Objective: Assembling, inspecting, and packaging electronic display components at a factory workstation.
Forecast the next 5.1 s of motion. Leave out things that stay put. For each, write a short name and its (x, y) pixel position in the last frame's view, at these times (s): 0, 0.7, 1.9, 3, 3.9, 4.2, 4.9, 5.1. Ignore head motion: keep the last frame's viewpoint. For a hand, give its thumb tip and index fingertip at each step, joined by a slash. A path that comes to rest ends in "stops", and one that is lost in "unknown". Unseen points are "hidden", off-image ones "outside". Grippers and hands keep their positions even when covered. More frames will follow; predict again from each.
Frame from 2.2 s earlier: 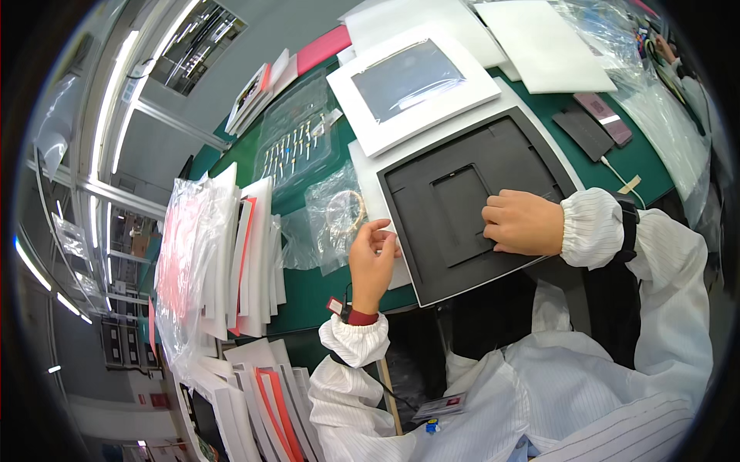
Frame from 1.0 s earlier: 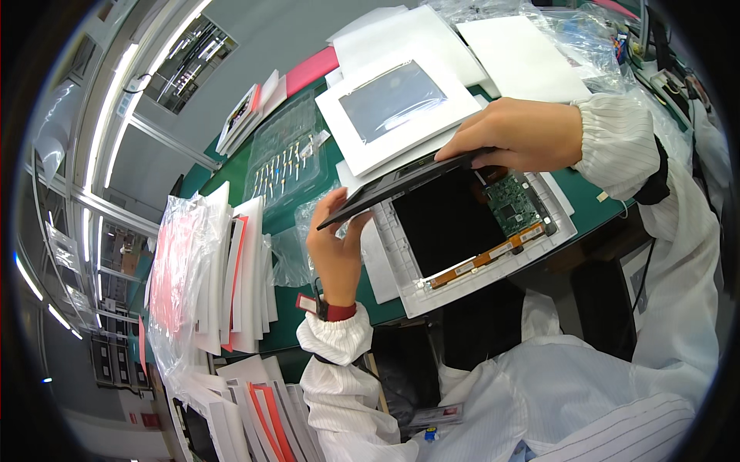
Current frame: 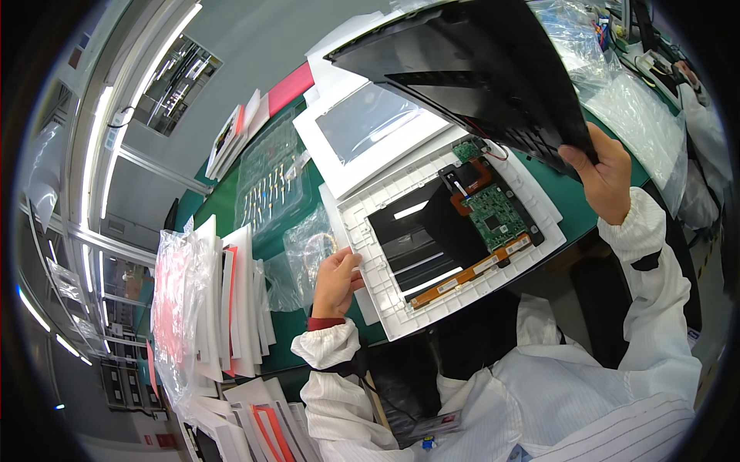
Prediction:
black plastic back cover: (486, 75) (527, 87) (414, 132) (430, 99) (436, 77) (391, 228) (412, 216) (397, 208)
white display frame with circuit boards: (439, 231) (420, 283) (458, 296) (414, 304) (404, 267) (416, 305) (414, 232) (404, 220)
left hand: (358, 258)/(362, 247) (353, 363)/(344, 343) (456, 399)/(437, 376) (380, 405)/(359, 379) (357, 345)/(344, 318) (386, 338)/(372, 318) (402, 318)/(377, 296) (420, 302)/(380, 283)
right hand: (562, 149)/(559, 119) (615, 138)/(612, 110) (493, 82)/(479, 79) (528, 64)/(513, 56) (518, 156)/(514, 132) (484, 199)/(467, 205) (546, 138)/(527, 81) (505, 322)/(481, 256)

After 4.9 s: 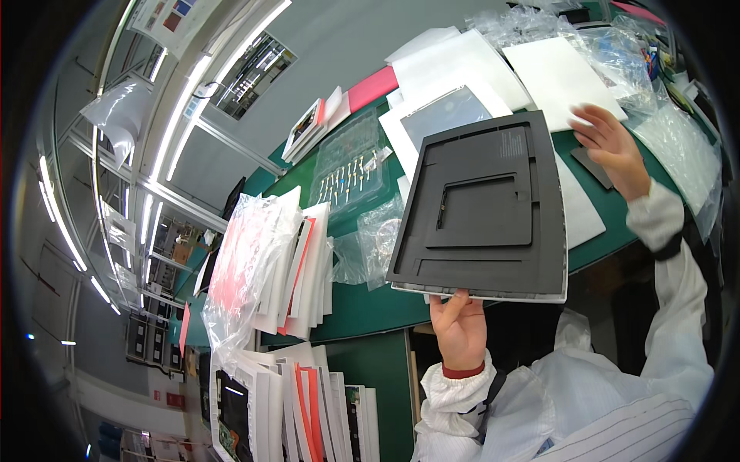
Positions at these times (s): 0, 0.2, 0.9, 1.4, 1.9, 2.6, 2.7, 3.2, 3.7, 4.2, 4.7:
black plastic back cover: (483, 206) (474, 196) (502, 198) (526, 234) (360, 240) (354, 278) (363, 277) (369, 289) (356, 299) (361, 296) (370, 284)
white display frame with circuit boards: (483, 219) (478, 207) (507, 205) (531, 239) (531, 237) (527, 242) (525, 243) (527, 244) (515, 239) (516, 231) (513, 233)
left hand: (463, 292)/(445, 270) (482, 278)/(450, 257) (440, 316)/(412, 308) (495, 330)/(488, 318) (435, 329)/(413, 310) (410, 343)/(384, 327) (414, 344)/(388, 328) (432, 345)/(398, 334) (443, 341)/(410, 330) (430, 344)/(399, 332) (424, 346)/(400, 336)
right hand: (594, 154)/(583, 105) (549, 305)/(535, 252) (602, 218)/(585, 200) (591, 191)/(585, 188) (587, 185)/(578, 188) (579, 181)/(570, 175) (576, 180)/(567, 174) (582, 174)/(580, 165) (547, 293)/(537, 297) (554, 276)/(542, 278) (550, 289)/(540, 304)

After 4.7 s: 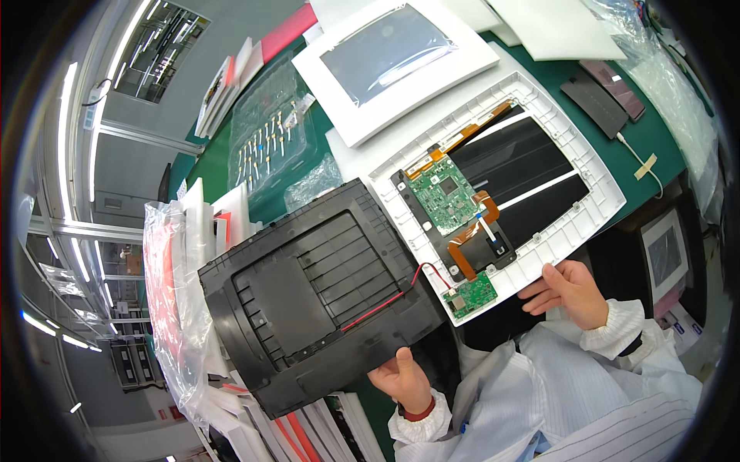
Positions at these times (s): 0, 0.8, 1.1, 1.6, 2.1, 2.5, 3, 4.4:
left hand: (399, 348)/(368, 338) (447, 383)/(438, 371) (466, 231)/(462, 224) (460, 213)/(461, 202) (462, 212)/(464, 204) (464, 210)/(464, 206) (463, 210)/(463, 204) (467, 206)/(457, 197)
right hand: (547, 264)/(533, 277) (553, 288)/(548, 296) (503, 230)/(503, 230) (487, 218)/(492, 227) (484, 226)/(492, 233) unknown

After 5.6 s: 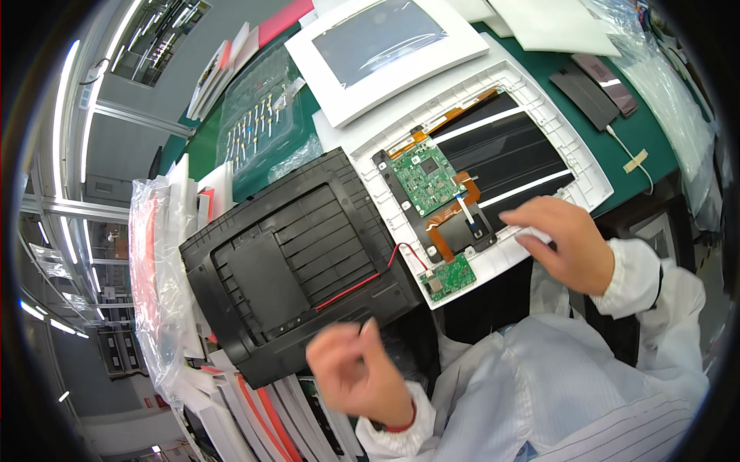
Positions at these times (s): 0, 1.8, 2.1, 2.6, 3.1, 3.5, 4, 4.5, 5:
left hand: (371, 324)/(361, 343) (452, 206)/(453, 196) (450, 203)/(453, 193) (451, 199)/(454, 193) (449, 200)/(451, 193) (454, 194)/(449, 190) (458, 191)/(444, 186) (457, 193)/(438, 182) (439, 344)/(435, 343)
right hand: (525, 241)/(515, 220) (472, 208)/(475, 215) (471, 206)/(475, 214) (471, 204)/(475, 211) (472, 203)/(475, 210) (472, 203)/(474, 210) (472, 201)/(473, 210) (484, 201)/(481, 208) (558, 228)/(548, 211)

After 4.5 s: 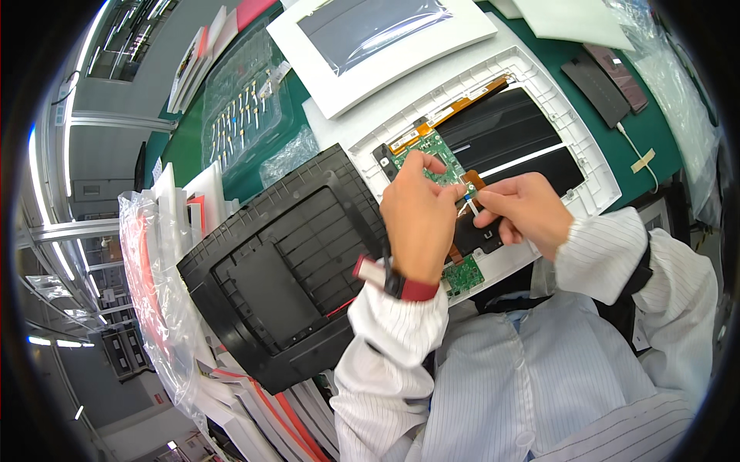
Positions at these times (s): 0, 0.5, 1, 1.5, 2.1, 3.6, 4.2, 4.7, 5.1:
black plastic back cover: (287, 270) (287, 270) (287, 270) (300, 273) (296, 284) (472, 181) (459, 209) (593, 156) (637, 280)
white display frame with circuit boards: (486, 164) (486, 164) (486, 164) (486, 164) (484, 167) (506, 159) (480, 174) (427, 233) (452, 209)
left hand: (460, 193)/(439, 181) (443, 341)/(439, 339) (438, 355)/(434, 355) (403, 347)/(390, 333) (309, 374)/(279, 356) (411, 252)/(380, 235) (422, 289)/(395, 285) (492, 358)/(471, 336) (439, 291)/(396, 265)
right hand: (488, 201)/(483, 206) (562, 228)/(554, 213) (568, 235)/(558, 216) (561, 235)/(553, 214) (538, 248)/(527, 249) (582, 169)/(554, 155) (552, 136)/(543, 120) (598, 74)/(571, 81) (677, 141)/(665, 134)

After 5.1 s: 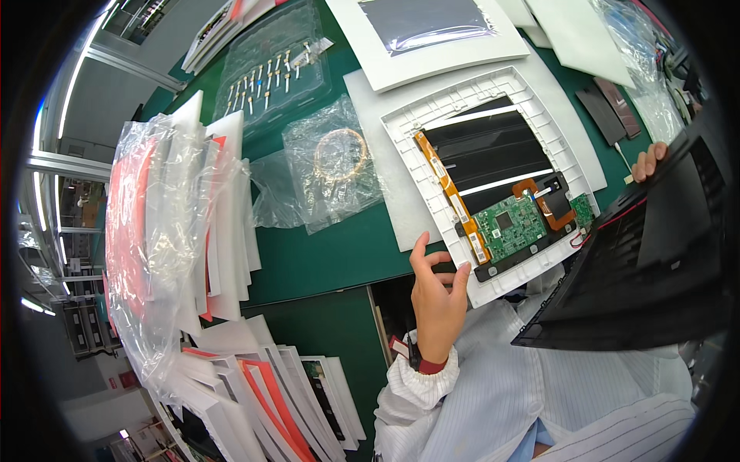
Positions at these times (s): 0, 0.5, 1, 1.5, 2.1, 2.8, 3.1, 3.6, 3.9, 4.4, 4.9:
black plastic back cover: (642, 254) (640, 311) (634, 289) (628, 267) (627, 268) (644, 273) (651, 252) (590, 147) (580, 150) (565, 174) (548, 167)
white display frame with circuit boards: (491, 187) (495, 180) (493, 174) (488, 174) (488, 173) (501, 178) (478, 182) (417, 209) (411, 212) (417, 207) (409, 205)
left hand: (466, 267)/(426, 238) (463, 273)/(428, 242) (458, 277)/(420, 248) (458, 279)/(411, 257) (460, 279)/(413, 256) (467, 265)/(456, 239) (488, 294)/(457, 254) (488, 279)/(456, 255) (478, 277)/(448, 256) (470, 285)/(440, 259) (460, 291)/(447, 278)
right hand: (668, 155)/(659, 148) (695, 209)/(690, 204) (687, 213)/(684, 222) (683, 203)/(681, 209) (683, 200)/(679, 208) (692, 208)/(692, 202) (690, 174)/(692, 170) (581, 53)/(562, 36) (599, 85)/(578, 88) (629, 126)/(616, 126) (600, 113)/(605, 111)

